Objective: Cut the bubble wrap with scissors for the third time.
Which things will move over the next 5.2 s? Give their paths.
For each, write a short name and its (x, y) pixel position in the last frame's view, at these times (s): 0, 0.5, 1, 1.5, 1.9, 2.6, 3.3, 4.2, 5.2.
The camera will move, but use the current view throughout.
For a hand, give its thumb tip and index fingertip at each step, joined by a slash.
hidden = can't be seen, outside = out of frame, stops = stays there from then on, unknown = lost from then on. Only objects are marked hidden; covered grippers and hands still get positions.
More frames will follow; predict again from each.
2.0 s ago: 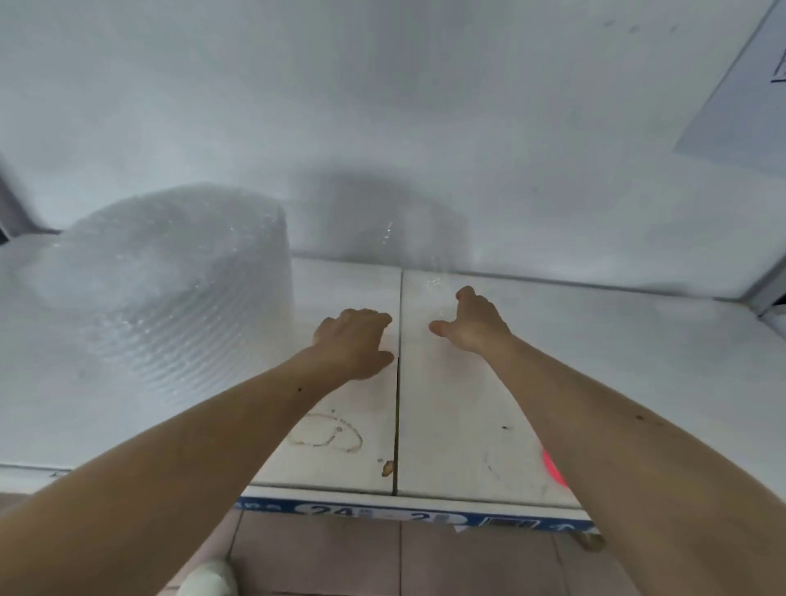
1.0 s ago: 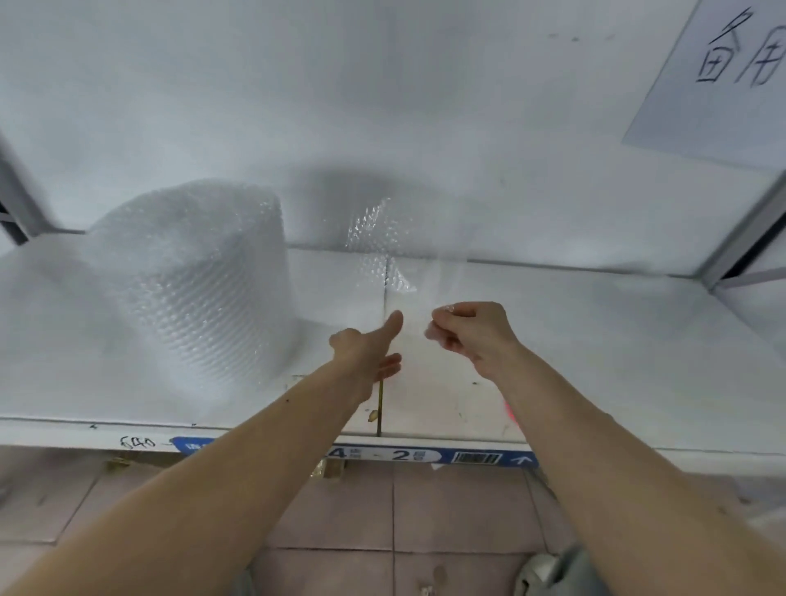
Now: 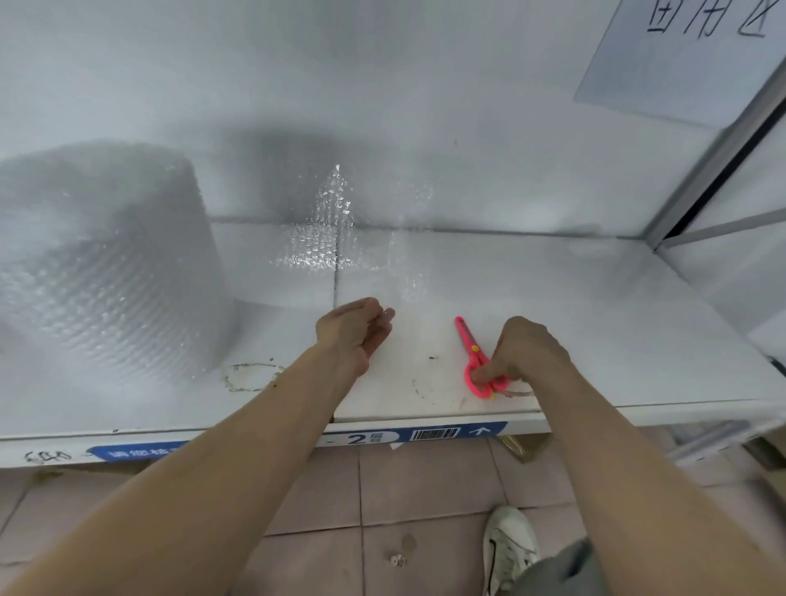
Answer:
pink scissors: (475, 356) (442, 352) (439, 300) (393, 349) (385, 330) (385, 328) (386, 326) (389, 321) (391, 313)
clear bubble wrap piece: (399, 264) (385, 256) (389, 241) (392, 242) (392, 247) (392, 246) stops
left hand: (386, 308)/(379, 303) (373, 300)/(368, 297) (373, 279)/(368, 283) (380, 278)/(371, 282) (384, 282)/(376, 287) (392, 287)/(382, 288) (387, 286)/(377, 288) (394, 291)/(383, 290) (395, 294)/(388, 292)
right hand: (467, 381)/(499, 365) (457, 377)/(476, 365) (411, 310)/(419, 331) (378, 351)/(382, 392) (373, 337)/(367, 372) (372, 335)/(364, 371) (375, 333)/(363, 367) (377, 329)/(365, 362) (378, 322)/(364, 355)

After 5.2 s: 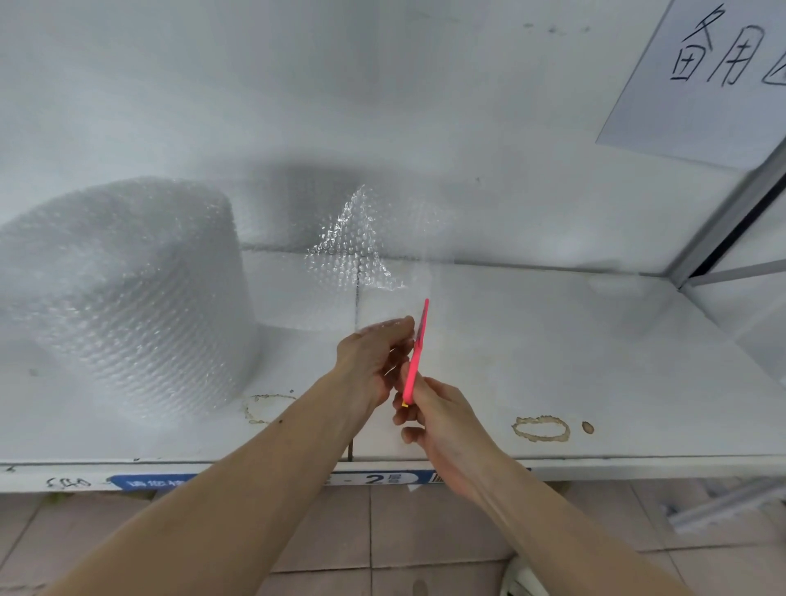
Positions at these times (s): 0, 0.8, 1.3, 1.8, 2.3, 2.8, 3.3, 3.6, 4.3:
pink scissors: (416, 354) (413, 352) (415, 345) (414, 338) (414, 333) (418, 325) (423, 316) (422, 314) (423, 320)
left hand: (418, 330)/(411, 328) (411, 319)/(404, 327) (412, 323)/(401, 331) (414, 322)/(405, 332) (414, 323)/(405, 329) (416, 325)/(406, 330) (419, 329)/(412, 329) (417, 326)/(409, 327) (403, 281)/(410, 309)
right hand: (401, 360)/(386, 393) (397, 357)/(383, 395) (397, 352)/(380, 386) (397, 344)/(382, 376) (398, 341)/(380, 367) (401, 333)/(384, 362) (406, 324)/(391, 357) (406, 322)/(395, 352) (407, 335)/(397, 360)

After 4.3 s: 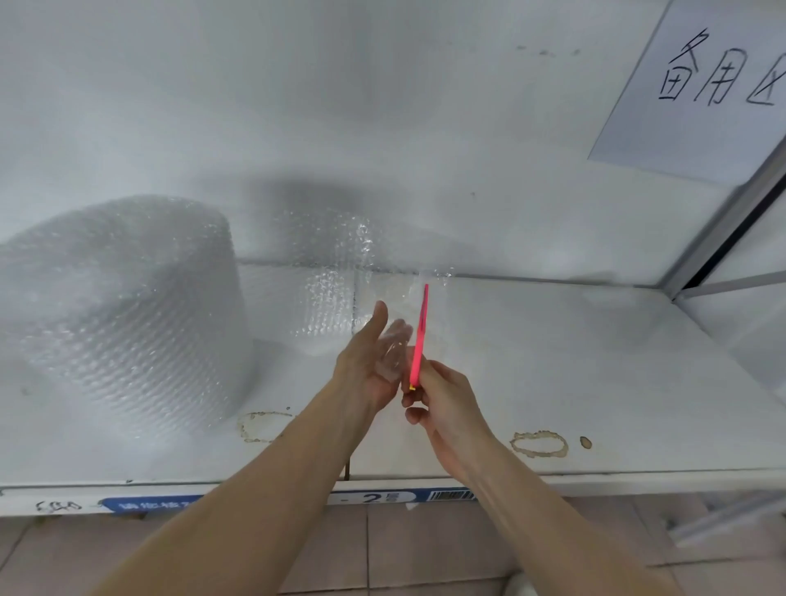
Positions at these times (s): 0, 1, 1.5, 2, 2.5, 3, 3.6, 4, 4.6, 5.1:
pink scissors: (420, 337) (400, 337) (403, 330) (403, 326) (409, 320) (416, 317) (418, 313) (420, 310) (428, 305) (432, 303)
clear bubble wrap piece: (432, 301) (417, 314) (419, 312) (420, 302) (429, 311) (433, 312) (435, 312) (436, 313) (436, 319) (438, 320)
left hand: (399, 299)/(407, 324) (399, 310)/(394, 318) (405, 320)/(395, 326) (408, 322)/(394, 328) (412, 322)/(396, 323) (411, 323)/(399, 321) (414, 325)/(399, 326) (414, 326)/(398, 329) (412, 336)/(399, 333) (412, 338)/(401, 336)
right hand: (404, 352)/(394, 378) (389, 355)/(379, 379) (389, 348)/(378, 374) (389, 344)/(379, 369) (394, 336)/(382, 362) (401, 331)/(391, 355) (405, 325)/(399, 352) (408, 317)/(398, 345) (416, 311)/(405, 338) (417, 307)/(407, 336)

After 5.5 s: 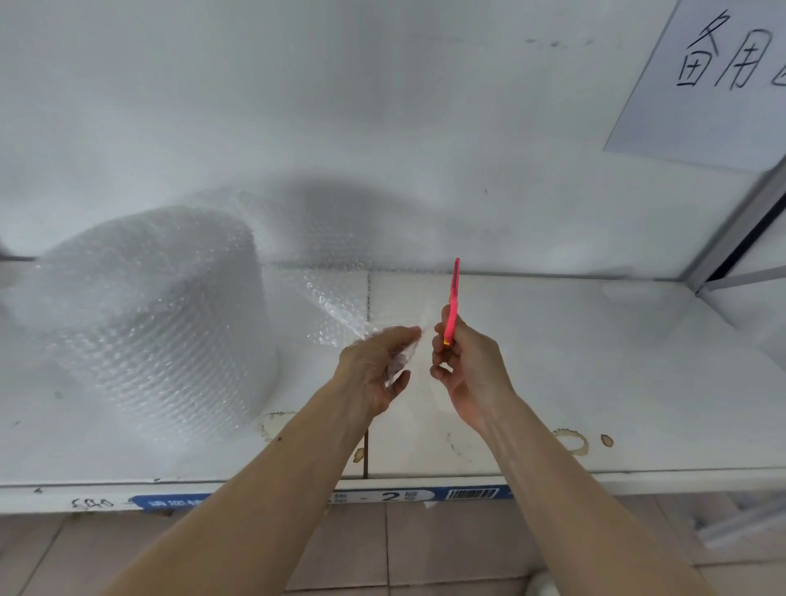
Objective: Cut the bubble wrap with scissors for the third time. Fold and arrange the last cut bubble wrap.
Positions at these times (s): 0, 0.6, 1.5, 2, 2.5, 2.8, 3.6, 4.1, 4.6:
pink scissors: (453, 302) (488, 362) (496, 403) stops
clear bubble wrap piece: (450, 340) (448, 370) (454, 388) (438, 364) (466, 353) (469, 361) (466, 354) (472, 366) (501, 352)
left hand: (425, 335)/(410, 336) (425, 326)/(399, 341) (447, 387)/(445, 387) (411, 325)/(414, 330) (456, 328)/(469, 368) (469, 383)/(469, 371) (456, 360)/(458, 370) (460, 366)/(463, 381) (481, 365)/(482, 365)
right hand: (440, 308)/(430, 330) (478, 373)/(496, 402) (484, 413)/(468, 373) (444, 373)/(449, 375) (482, 317)/(472, 319) (482, 324)/(479, 321) (486, 331)/(489, 335) (483, 341)/(486, 343) (521, 335)/(527, 338)

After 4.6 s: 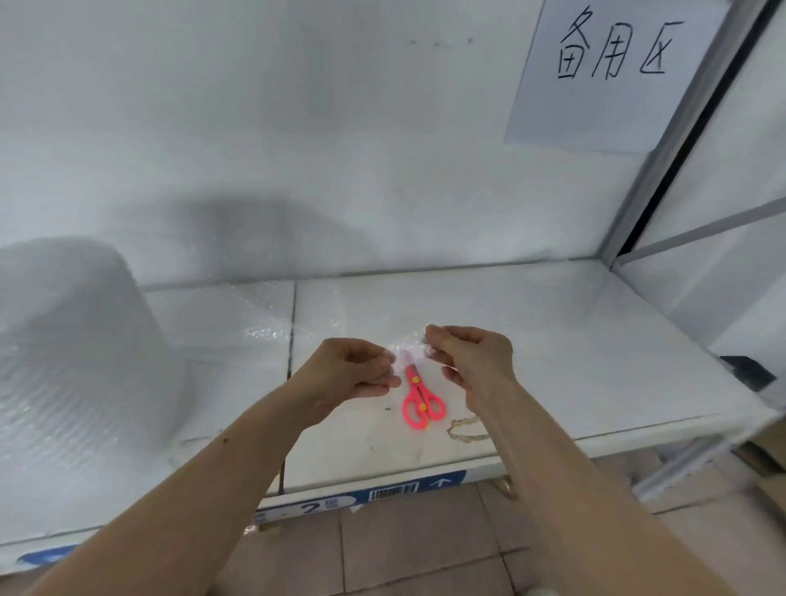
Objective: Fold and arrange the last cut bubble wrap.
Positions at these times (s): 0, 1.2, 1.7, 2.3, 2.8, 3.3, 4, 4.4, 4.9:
clear bubble wrap piece: (409, 349) (553, 268) (552, 269) (555, 275) (554, 274) (552, 271) (550, 268) stops
left hand: (390, 364)/(393, 363) (533, 269)/(536, 265) (537, 265)/(544, 264) (548, 281)/(541, 267) (548, 280)/(541, 266) (543, 277)/(536, 272) (537, 272)/(530, 264) (533, 269)/(528, 262) (533, 272)/(527, 256)
right hand: (426, 330)/(432, 332) (568, 252)/(574, 255) (560, 263)/(567, 269) (569, 274)/(574, 273) (566, 283)/(560, 267) (566, 277)/(563, 270) (569, 275)/(568, 269) (566, 272)/(562, 271) (563, 269)/(562, 264)

